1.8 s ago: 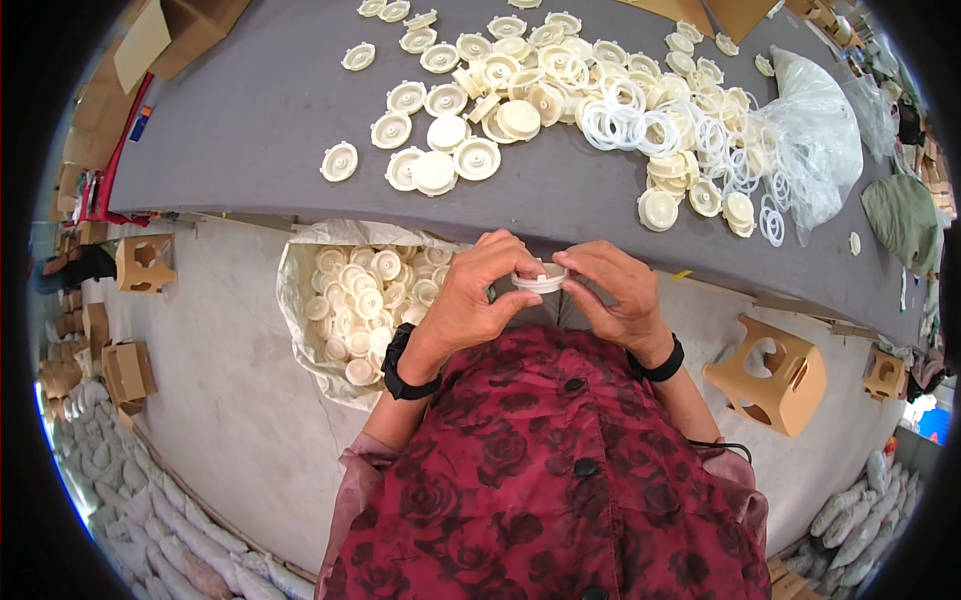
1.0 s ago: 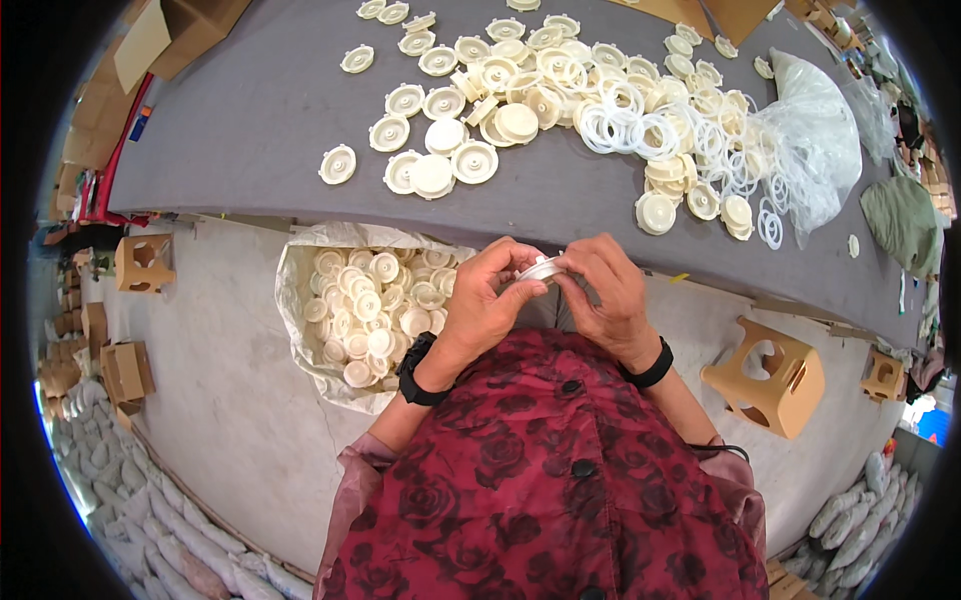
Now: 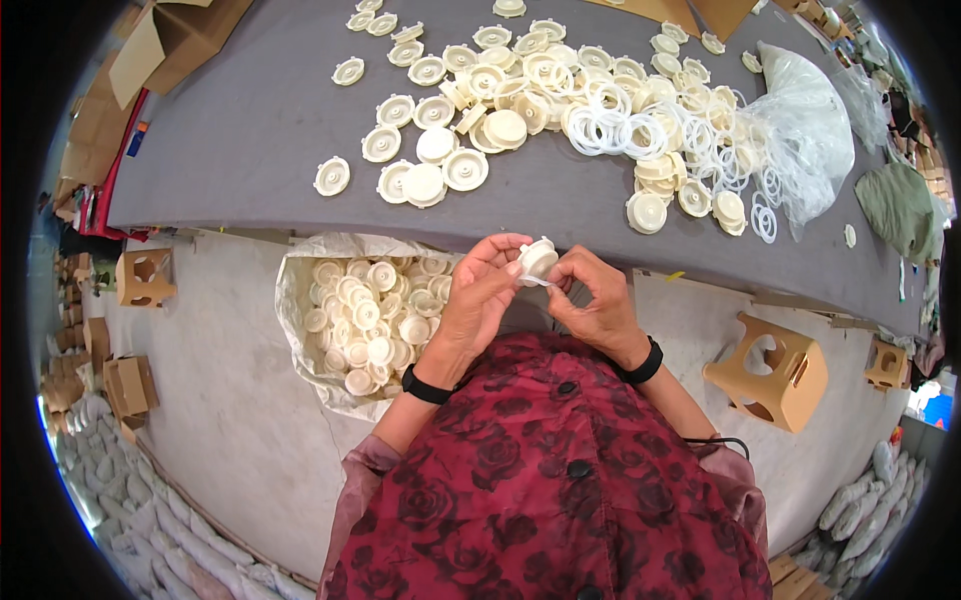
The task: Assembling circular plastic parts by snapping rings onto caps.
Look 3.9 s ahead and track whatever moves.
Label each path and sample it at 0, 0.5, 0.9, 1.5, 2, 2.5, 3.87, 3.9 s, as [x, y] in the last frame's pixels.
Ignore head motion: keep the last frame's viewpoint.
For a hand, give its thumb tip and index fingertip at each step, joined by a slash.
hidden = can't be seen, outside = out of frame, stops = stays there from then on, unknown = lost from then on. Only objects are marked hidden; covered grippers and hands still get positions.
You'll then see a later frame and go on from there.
cream plastic cap: [536, 258] [533, 248] [534, 241] [533, 249] [533, 267] [533, 283] [540, 285] [540, 286]
translucent white ring: [538, 279] [559, 222] [536, 239] [533, 247] [534, 259] [533, 277] [540, 282] [540, 283]
left hand: [524, 270]/[527, 241] [516, 253]/[515, 244] [518, 254]/[514, 239] [518, 262]/[515, 236] [513, 264]/[524, 252] [510, 263]/[524, 268] stops
right hand: [554, 290]/[557, 279] [579, 247]/[582, 238] [550, 279]/[544, 264] [561, 261]/[563, 248] [562, 270]/[555, 239] [558, 273]/[551, 260] [565, 272]/[561, 266] [564, 273]/[560, 268]

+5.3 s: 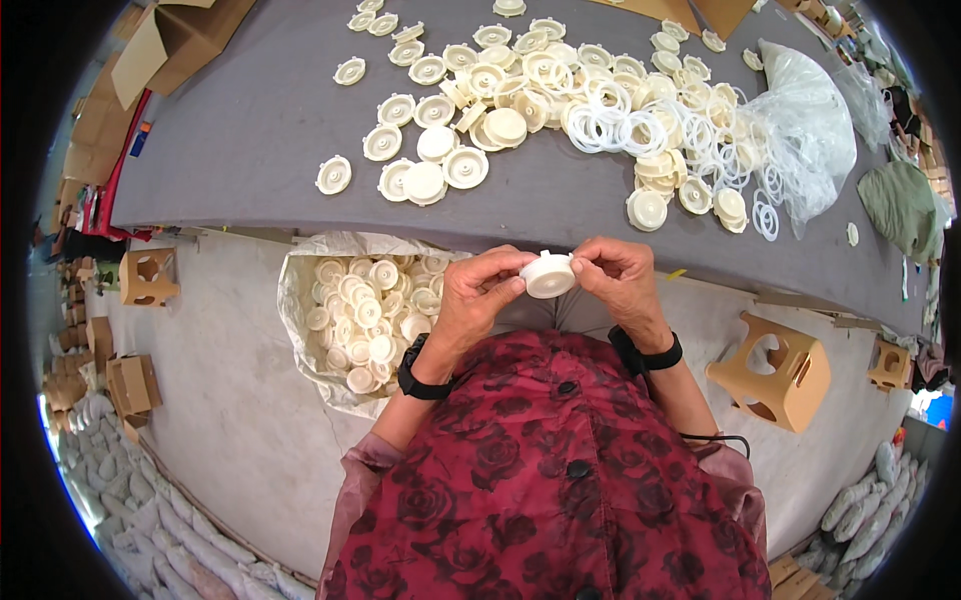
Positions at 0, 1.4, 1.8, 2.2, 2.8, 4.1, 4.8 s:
cream plastic cap: [548, 274] [556, 257] [549, 242] [555, 235] hidden hidden hidden
translucent white ring: [548, 271] [556, 257] [549, 242] [553, 237] hidden hidden hidden
cream plastic cap: [466, 167] [466, 167] [466, 167] [466, 167] [466, 167] [510, 169] [540, 193]
translucent white ring: hidden hidden hidden hidden hidden [513, 162] [542, 193]
left hand: [528, 285]/[534, 260] [547, 266]/[554, 243] [532, 245]/[534, 213] [559, 260]/[549, 212] [384, 321]/[368, 274] [496, 171]/[504, 168] [520, 200]/[529, 190]
right hand: [576, 264]/[571, 265] [573, 243]/[563, 242] [571, 240]/[564, 240] [580, 238]/[570, 239] [507, 221]/[500, 200] [533, 158]/[528, 146] [567, 216]/[571, 195]

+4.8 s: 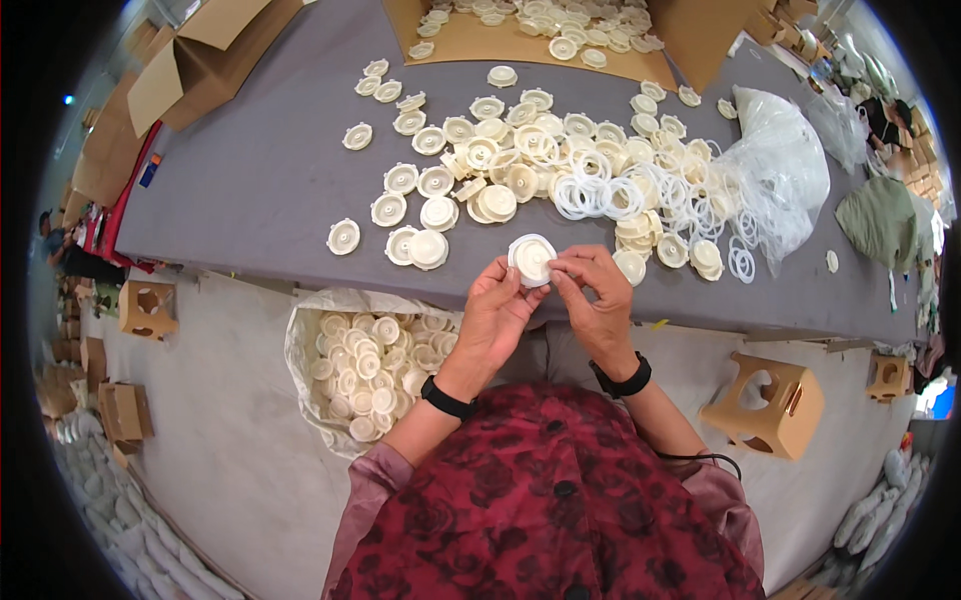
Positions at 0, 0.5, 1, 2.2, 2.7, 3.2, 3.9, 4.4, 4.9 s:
cream plastic cap: [530, 259] [540, 278] [537, 305] [536, 297] [532, 323] [533, 334] [540, 326] [533, 340] [542, 331]
translucent white ring: [532, 259] [540, 280] [538, 296] [537, 296] [532, 319] [533, 335] [540, 327] [533, 342] [542, 331]
left hand: [513, 266]/[521, 257] [517, 287]/[530, 268] [513, 297]/[520, 301] [525, 320]/[521, 289] [508, 324]/[518, 306] [520, 340]/[525, 330] [525, 333]/[529, 317] [533, 353]/[532, 339] [531, 348]/[529, 328]
right hand: [554, 279]/[557, 261] [568, 282]/[568, 277] [565, 289]/[559, 278] [555, 314]/[555, 286] [563, 319]/[554, 306] [558, 333]/[552, 319] [562, 329]/[560, 318] [552, 341]/[547, 323] [563, 333]/[555, 313]

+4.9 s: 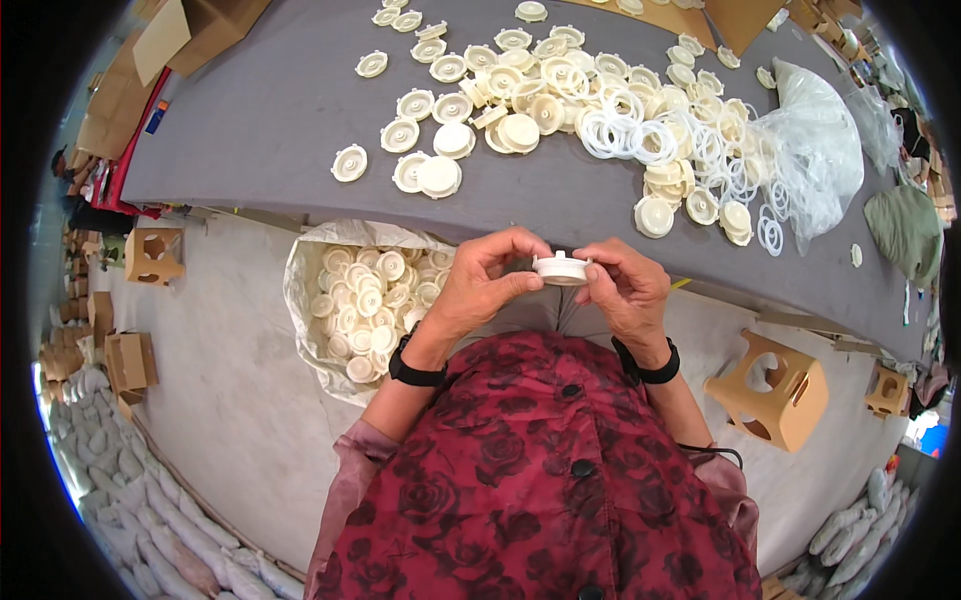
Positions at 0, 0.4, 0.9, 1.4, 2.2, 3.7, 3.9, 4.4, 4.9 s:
cream plastic cap: [438, 175] [438, 175] [438, 175] [438, 175] [438, 175] [438, 175] [438, 175] [537, 181] [537, 171]
left hand: [546, 287]/[546, 265] [544, 294]/[544, 281] [441, 308]/[439, 301] [403, 318]/[361, 288] [458, 285]/[423, 241] [465, 199]/[444, 156] [474, 196]/[462, 158] [527, 204]/[524, 170] [531, 186]/[525, 163]
right hand: [583, 275]/[576, 251] [569, 283]/[571, 262] [548, 293]/[548, 255] [513, 293]/[517, 264] [493, 283]/[486, 272] [500, 290]/[498, 271] [505, 303]/[502, 283] [645, 137]/[645, 129] [639, 143]/[637, 147]

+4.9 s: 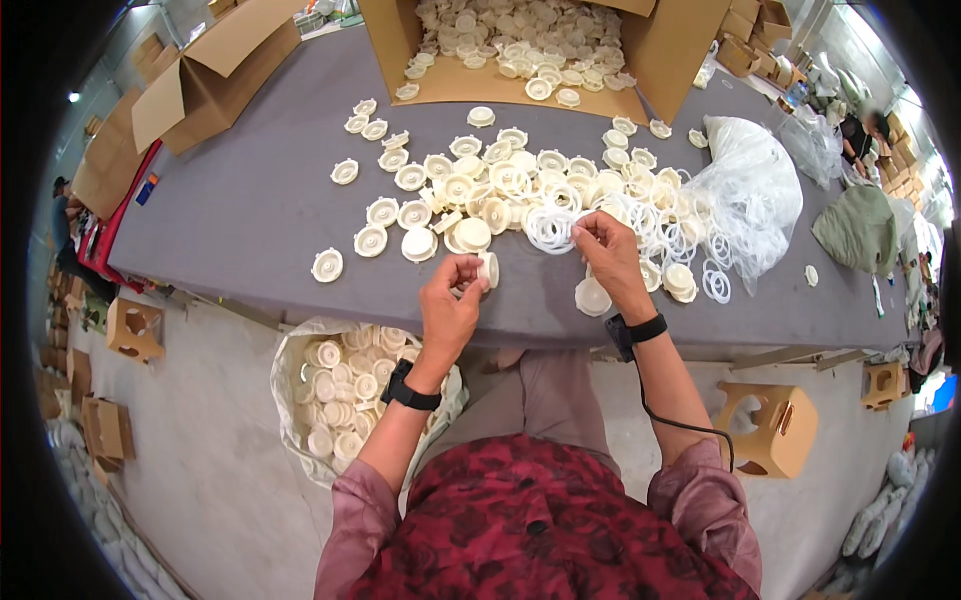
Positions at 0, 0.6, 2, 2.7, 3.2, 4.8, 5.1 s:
cream plastic cap: [488, 270] [516, 303] [518, 316] [521, 356] [517, 368] stops
translucent white ring: [584, 250] [521, 304] [520, 318] [524, 350] [520, 364] [513, 376] [516, 368]
left hand: [485, 284]/[478, 264] [505, 316]/[496, 303] [504, 331]/[495, 324] [508, 353]/[516, 342] [506, 358]/[516, 353] [496, 375]/[495, 360] outside
right hand: [576, 232]/[575, 235] [546, 313]/[546, 304] [541, 334]/[547, 327] [550, 348]/[543, 335] [545, 357]/[536, 354] [531, 369]/[524, 362] [536, 358]/[529, 352]

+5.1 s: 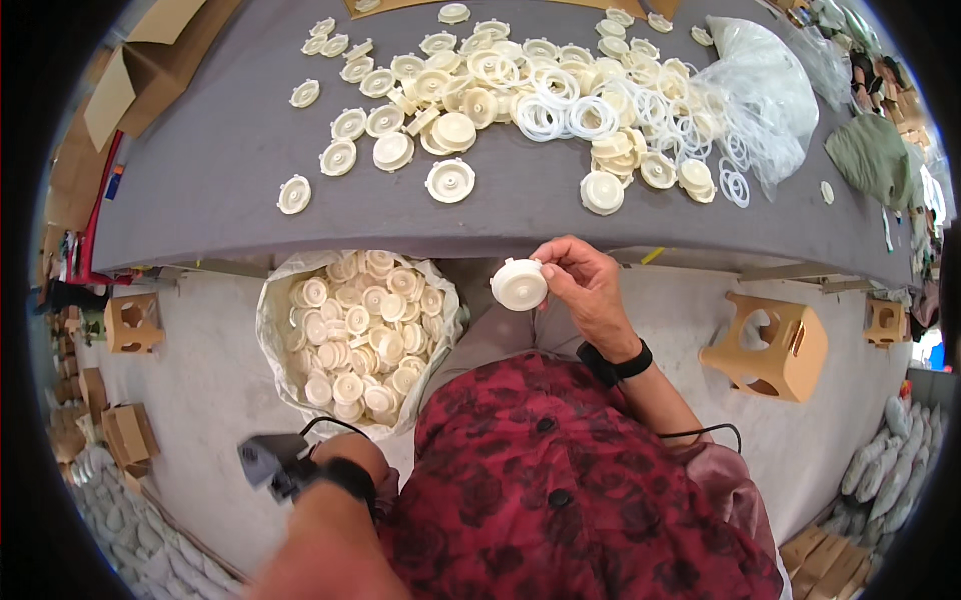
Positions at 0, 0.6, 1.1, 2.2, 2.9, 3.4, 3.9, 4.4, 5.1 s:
cream plastic cap: [518, 283] [511, 305] [504, 308] [488, 284] hidden hidden hidden hidden hidden
translucent white ring: [518, 280] [510, 300] [504, 308] [488, 284] hidden hidden hidden hidden hidden
cream plastic cap: [449, 180] [449, 180] [449, 180] [449, 180] [457, 204] [475, 212] [493, 208] [502, 221] [512, 235]
translucent white ring: hidden hidden hidden hidden hidden hidden [529, 181] [503, 219] [512, 235]
right hand: [541, 267]/[532, 261] [541, 293]/[533, 281] [529, 300]/[525, 290] [517, 280]/[505, 276] [489, 221]/[478, 213] [552, 133]/[556, 129] [551, 184]/[549, 174] [522, 257]/[510, 238] [534, 250]/[536, 230]

